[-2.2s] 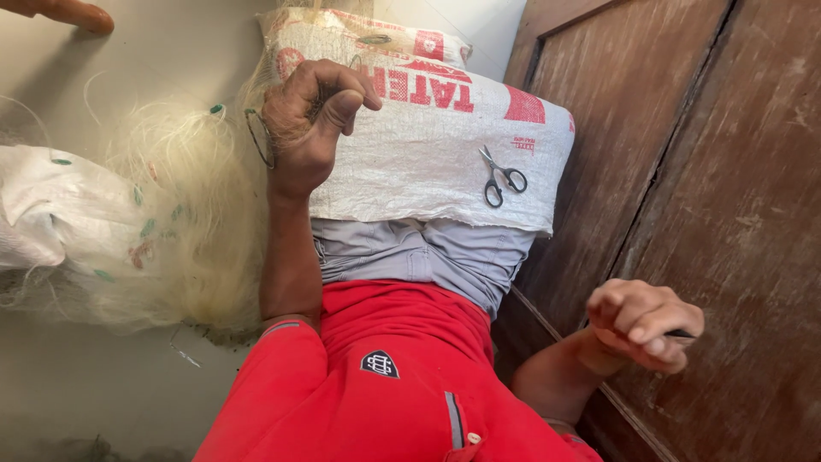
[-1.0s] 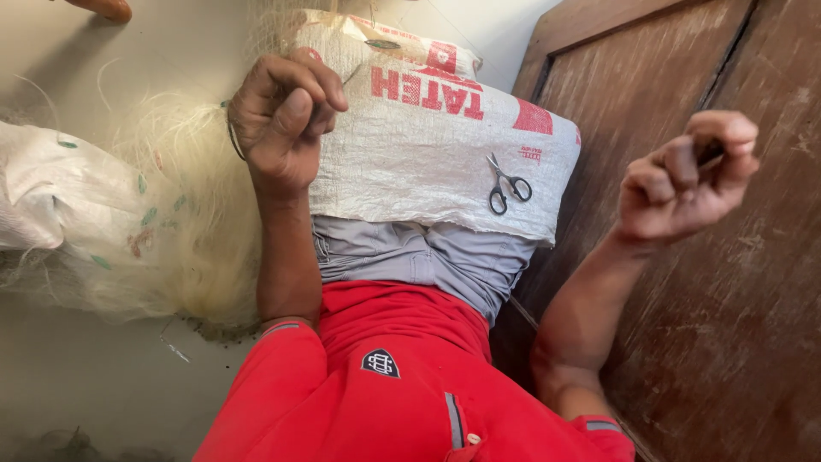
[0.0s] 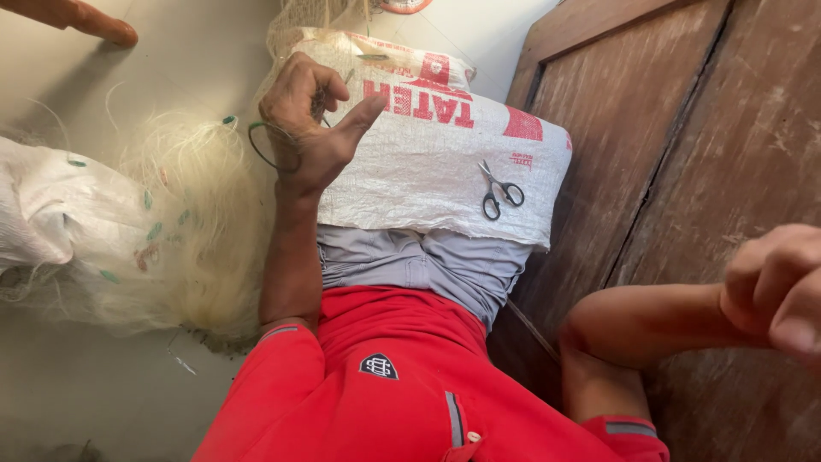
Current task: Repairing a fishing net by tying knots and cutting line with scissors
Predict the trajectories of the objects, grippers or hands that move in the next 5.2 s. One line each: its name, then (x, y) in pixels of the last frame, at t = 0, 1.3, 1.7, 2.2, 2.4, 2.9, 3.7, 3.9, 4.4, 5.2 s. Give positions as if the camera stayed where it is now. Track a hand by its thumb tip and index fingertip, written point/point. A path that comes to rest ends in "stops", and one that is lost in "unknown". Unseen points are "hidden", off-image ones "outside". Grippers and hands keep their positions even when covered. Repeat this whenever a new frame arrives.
black netting needle: (413, 121) (377, 105) (387, 111) (384, 116) (386, 118) (388, 113) (390, 105) (394, 109) (388, 109) (395, 108)
pale nylon fishing net: (290, 41) (251, 87) (249, 94) (252, 92) (252, 92) (257, 89) (259, 89) (255, 91) stops
left hand: (382, 98)/(341, 106) (323, 99)/(346, 124) (333, 107)/(358, 134) (332, 108)/(358, 134) (339, 111)/(362, 136) (348, 106)/(365, 114) (341, 108)/(354, 125) (339, 109)/(355, 125) (338, 101)/(355, 127) (327, 99)/(354, 133)
right hand: (804, 331)/(801, 339) (370, 118)/(370, 102) (384, 114)/(385, 106) (380, 120)/(381, 112) (384, 126)/(385, 110) (360, 147)/(361, 122) (395, 110)/(387, 95) (397, 114)/(391, 102) (388, 111)/(383, 98) (372, 121)/(387, 108)

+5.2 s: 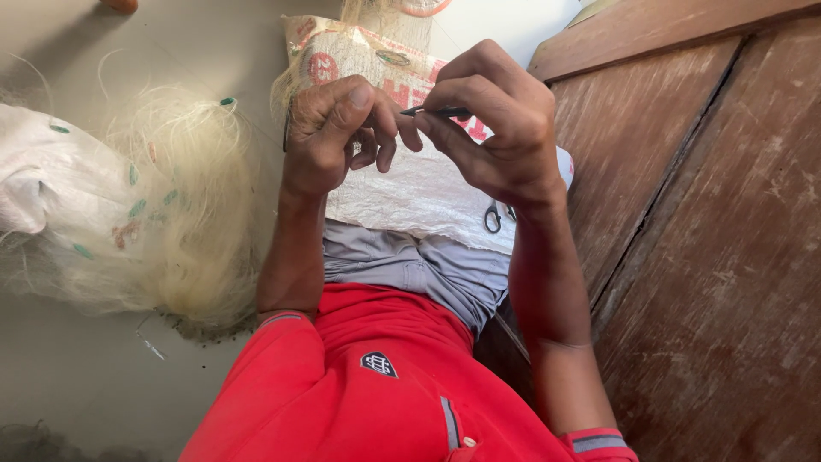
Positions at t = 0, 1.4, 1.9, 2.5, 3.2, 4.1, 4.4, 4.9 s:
black netting needle: (434, 112) (397, 122) (653, 205) (701, 333) (480, 323) (505, 315) (590, 198) (458, 152)
pale nylon fishing net: (289, 80) (300, 84) (303, 77) (317, 53) (323, 66) (344, 100) (323, 77) (332, 75)
left hand: (366, 95)/(387, 132) (386, 98)/(404, 123) (376, 98)/(390, 118) (357, 89)/(373, 111) (372, 102)/(389, 121) (420, 165)/(425, 154) (391, 126)/(386, 109) (404, 131)/(400, 114)
right hand: (408, 122)/(427, 110) (391, 130)/(392, 107) (602, 182)/(622, 151) (670, 333)/(659, 333) (472, 326)/(461, 323) (494, 312)/(489, 304) (577, 209)/(594, 172) (465, 171)/(462, 136)

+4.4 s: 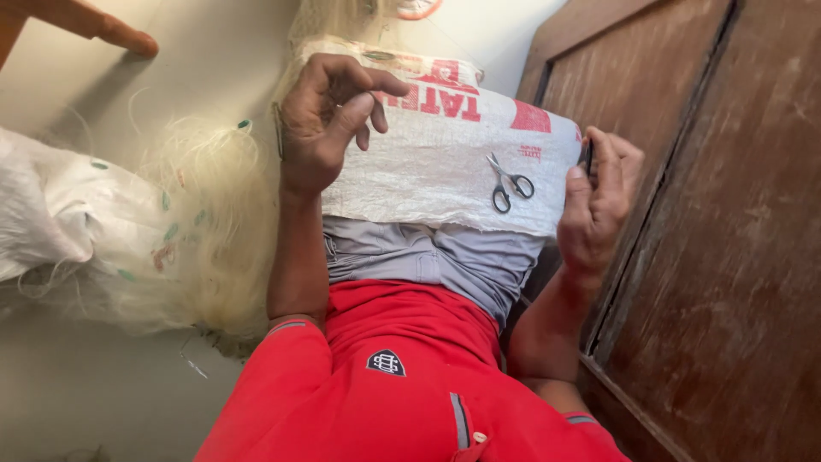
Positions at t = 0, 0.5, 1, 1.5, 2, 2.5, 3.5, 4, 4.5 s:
black netting needle: (588, 157) (434, 119) (412, 102) (437, 120) (416, 144) (387, 126) (375, 81) (417, 87) (459, 92)
pale nylon fishing net: (293, 62) (303, 60) (299, 61) (288, 17) (273, 20) (285, 60) (286, 76) (280, 78) (286, 70)
left hand: (367, 104)/(359, 87) (382, 109)/(375, 91) (383, 108)/(377, 86) (350, 81)/(338, 70) (314, 102)/(296, 77) (361, 119)/(352, 100) (385, 116)/(375, 91) (378, 131)/(358, 101) (365, 118)/(364, 93)
right hand: (576, 170)/(588, 128) (446, 139)/(435, 100) (418, 119)/(416, 81) (443, 135)/(445, 96) (427, 159)/(423, 123) (397, 145)/(385, 98) (370, 97)/(375, 82) outside (463, 82)/(453, 85)

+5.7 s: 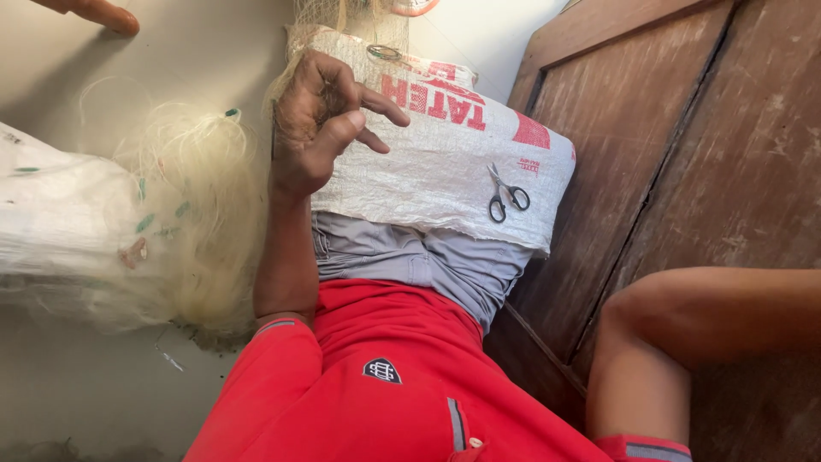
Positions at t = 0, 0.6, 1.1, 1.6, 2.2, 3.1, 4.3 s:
black netting needle: hidden (593, 234) (449, 242) (183, 257) (396, 126) (393, 130) (548, 188)
pale nylon fishing net: (290, 58) (282, 61) (308, 53) (302, 56) (300, 67) (304, 68) (310, 66)
left hand: (354, 119)/(346, 98) (347, 120)/(341, 99) (373, 118)/(366, 86) (370, 89)/(363, 86) (359, 87)/(371, 99) (357, 93)/(372, 104) (352, 96)/(365, 104)

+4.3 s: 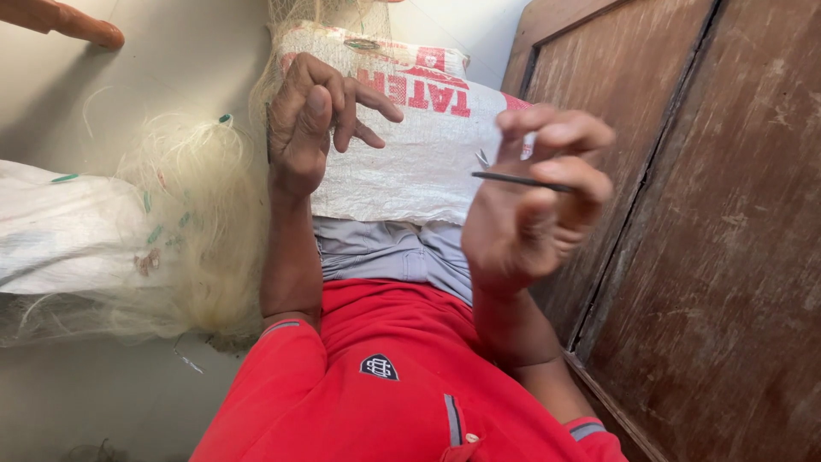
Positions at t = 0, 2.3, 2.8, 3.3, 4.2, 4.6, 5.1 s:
black netting needle: (526, 181) hidden hidden hidden (417, 85) (427, 82) (439, 90)
pale nylon fishing net: (271, 67) (255, 70) (253, 76) (247, 77) (254, 82) (247, 81) (251, 94)
left hand: (317, 95)/(336, 101) (349, 133)/(324, 114) (340, 132)/(321, 116) (340, 113)/(327, 105) (359, 118)/(346, 107) (342, 113)/(330, 108) (348, 141)/(341, 132)

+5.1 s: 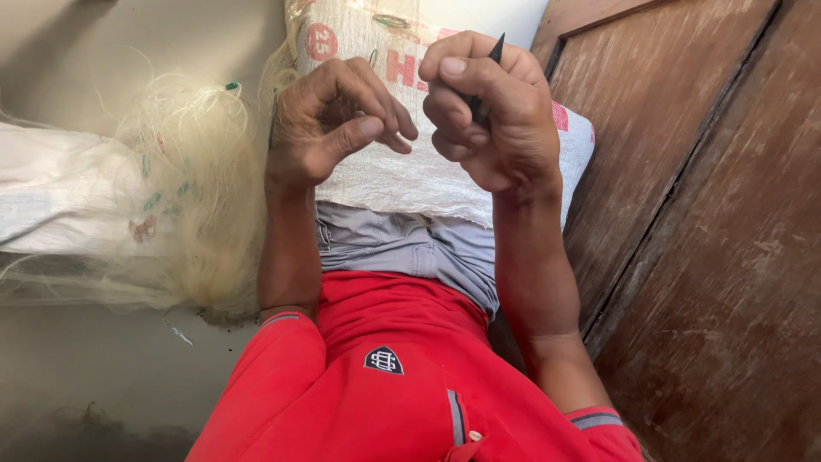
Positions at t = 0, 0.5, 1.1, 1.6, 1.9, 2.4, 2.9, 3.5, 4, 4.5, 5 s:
black netting needle: (485, 80) (430, 176) (501, 169) (431, 102) (432, 91) (428, 97) (409, 114) (497, 152) (557, 134) (624, 114) (690, 183)
left hand: (379, 126)/(372, 116) (353, 116)/(395, 129) (382, 101)/(387, 108) (379, 96)/(386, 114) (381, 100)/(393, 120) (381, 104)/(389, 125) (384, 109)/(403, 120) (373, 101)/(381, 123) (357, 99)/(367, 121) (359, 128)/(351, 117) (388, 152)/(330, 108)
right hand: (453, 66)/(434, 65) (394, 154)/(382, 134) (467, 159)/(487, 93) (437, 104)/(433, 89) (432, 86)/(427, 82) (434, 93)/(437, 88) (406, 127)/(423, 100) (503, 155)/(501, 134) (473, 230)/(453, 212) (619, 109)/(626, 94) (612, 173)/(658, 121)

